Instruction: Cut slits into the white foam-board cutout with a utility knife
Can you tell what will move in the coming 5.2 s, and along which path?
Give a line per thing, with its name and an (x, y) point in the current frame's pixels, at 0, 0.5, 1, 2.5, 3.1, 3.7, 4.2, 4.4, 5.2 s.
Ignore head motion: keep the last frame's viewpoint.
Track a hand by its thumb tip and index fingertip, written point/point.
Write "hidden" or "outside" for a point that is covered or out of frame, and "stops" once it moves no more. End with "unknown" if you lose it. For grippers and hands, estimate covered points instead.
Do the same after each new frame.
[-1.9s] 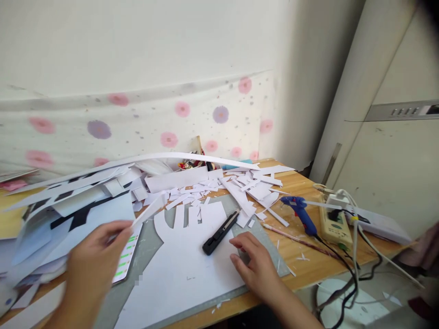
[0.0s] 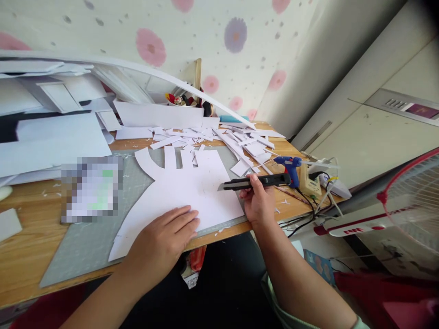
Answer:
black utility knife: (255, 183) (263, 190) (250, 195) (226, 192) (224, 206) (227, 215) (231, 222) (233, 229) (253, 279)
white foam-board cutout: (182, 198) (182, 196) (180, 198) (170, 199) (170, 200) (172, 201) (173, 201) (172, 200) (181, 199)
left hand: (192, 230)/(202, 222) (193, 231)/(209, 222) (203, 230)/(213, 221) (202, 236)/(210, 225) (200, 231)/(209, 225) stops
right hand: (251, 175)/(250, 178) (246, 181)/(253, 181) (227, 186)/(236, 181) (207, 188)/(209, 181) (208, 198)/(208, 191) (212, 206)/(210, 199) (215, 213)/(214, 207) (217, 219)/(214, 212) (234, 256)/(229, 246)

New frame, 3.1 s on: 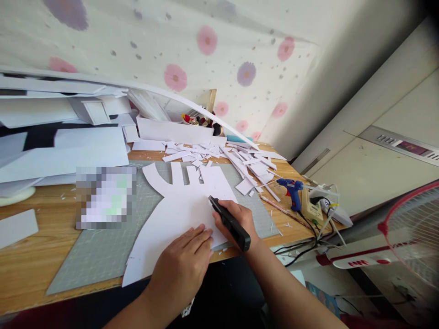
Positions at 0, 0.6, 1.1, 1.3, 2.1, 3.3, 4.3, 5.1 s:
black utility knife: (231, 223) (234, 233) (238, 240) (240, 248) (261, 304) (235, 216) (233, 218) (230, 217)
white foam-board cutout: (181, 212) (182, 213) (184, 214) (183, 213) (191, 212) (182, 212) stops
right hand: (217, 214)/(216, 206) (219, 222)/(218, 215) (223, 230)/(222, 223) (224, 235)/(223, 228) (241, 276)/(238, 265) (218, 208)/(218, 197) (217, 209)/(216, 198) (216, 210)/(214, 201)

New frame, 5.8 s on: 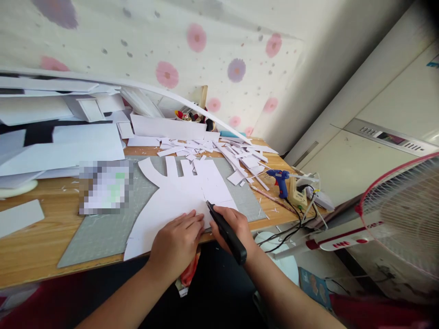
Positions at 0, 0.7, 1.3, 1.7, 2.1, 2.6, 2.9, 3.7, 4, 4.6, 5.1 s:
black utility knife: (227, 232) (245, 275) (234, 202) (223, 195) (221, 195) (220, 199) (220, 202) (225, 217) (229, 226) (245, 260) (237, 255)
white foam-board cutout: (178, 200) (183, 200) (185, 197) (181, 195) (180, 195) (181, 196) (181, 195) (183, 195) (184, 196) (190, 195) (194, 199)
left hand: (199, 226)/(205, 223) (200, 226)/(205, 222) (182, 232)/(189, 215) (191, 229)/(195, 215) (191, 228)/(194, 215) (188, 229)/(195, 215) (188, 230)/(194, 215) (190, 230)/(194, 215) (190, 230)/(193, 215) (189, 229)/(192, 213) (193, 233)/(194, 218)
right hand: (214, 223)/(213, 211) (229, 257)/(227, 239) (215, 195)/(216, 185) (208, 190)/(208, 182) (206, 192)/(206, 183) (205, 194)/(204, 186) (205, 197)/(205, 188) (210, 211)/(209, 201) (213, 219)/(212, 208) (225, 245)/(222, 231) (225, 246)/(221, 234)

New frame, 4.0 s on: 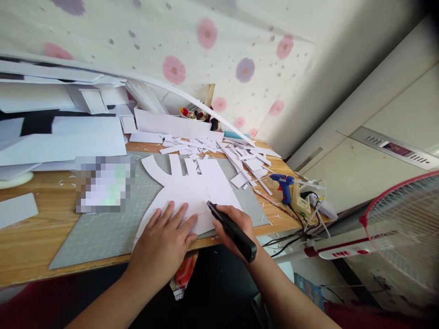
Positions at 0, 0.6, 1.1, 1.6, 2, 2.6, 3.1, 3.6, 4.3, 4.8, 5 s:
black utility knife: (233, 231) (249, 270) (241, 263) (256, 245) (262, 247) (267, 222) (231, 191) (229, 193) (228, 195) (225, 198) (226, 201)
white foam-board cutout: (186, 196) (192, 195) (197, 201) (194, 204) (194, 204) (192, 197) (184, 195) stops
left hand: (191, 233)/(195, 217) (190, 232)/(194, 215) (194, 237)/(195, 220) (88, 214)/(93, 201) (98, 218)/(99, 202) (180, 237)/(201, 226) (176, 240)/(202, 227) (178, 241)/(200, 227) (179, 239)/(200, 225) stops
right hand: (217, 223)/(216, 211) (228, 252)/(226, 237) (228, 252)/(225, 240) (235, 233)/(235, 227) (235, 232)/(234, 227) (235, 214)/(233, 212) (212, 184)/(212, 179) (209, 186)/(210, 181) (208, 187)/(209, 182) (207, 190)/(208, 186) (208, 193)/(208, 188)

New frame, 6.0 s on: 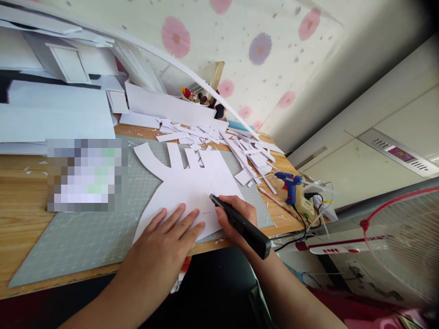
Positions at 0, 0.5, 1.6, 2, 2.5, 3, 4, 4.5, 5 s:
black utility knife: (241, 225) (248, 237) (268, 294) (273, 275) (273, 185) (234, 160) stops
white foam-board cutout: (187, 193) (188, 191) (196, 194) (200, 192) (194, 191) (188, 195) stops
left hand: (175, 241)/(203, 227) (177, 242)/(203, 227) (183, 238)/(201, 224) (184, 240)/(203, 226) (203, 241)/(214, 213) (215, 255)/(220, 215) (210, 250)/(219, 215) stops
right hand: (218, 210)/(218, 202) (223, 220)/(222, 210) (238, 257)/(237, 245) (247, 248)/(249, 237) (251, 182)/(249, 173) (217, 157)/(220, 163) (214, 160)/(218, 167) stops

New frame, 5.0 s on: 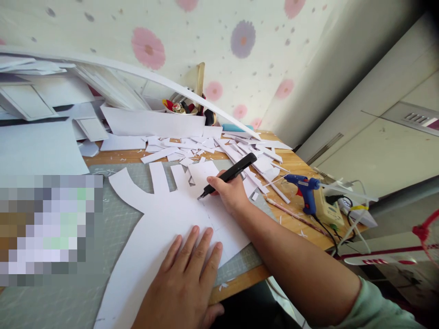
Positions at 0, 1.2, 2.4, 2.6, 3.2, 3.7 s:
left hand: (210, 293)/(220, 248) (210, 297)/(219, 247) (208, 295)/(220, 249) (209, 298)/(220, 249) (211, 271)/(217, 250) (210, 263)/(215, 248)

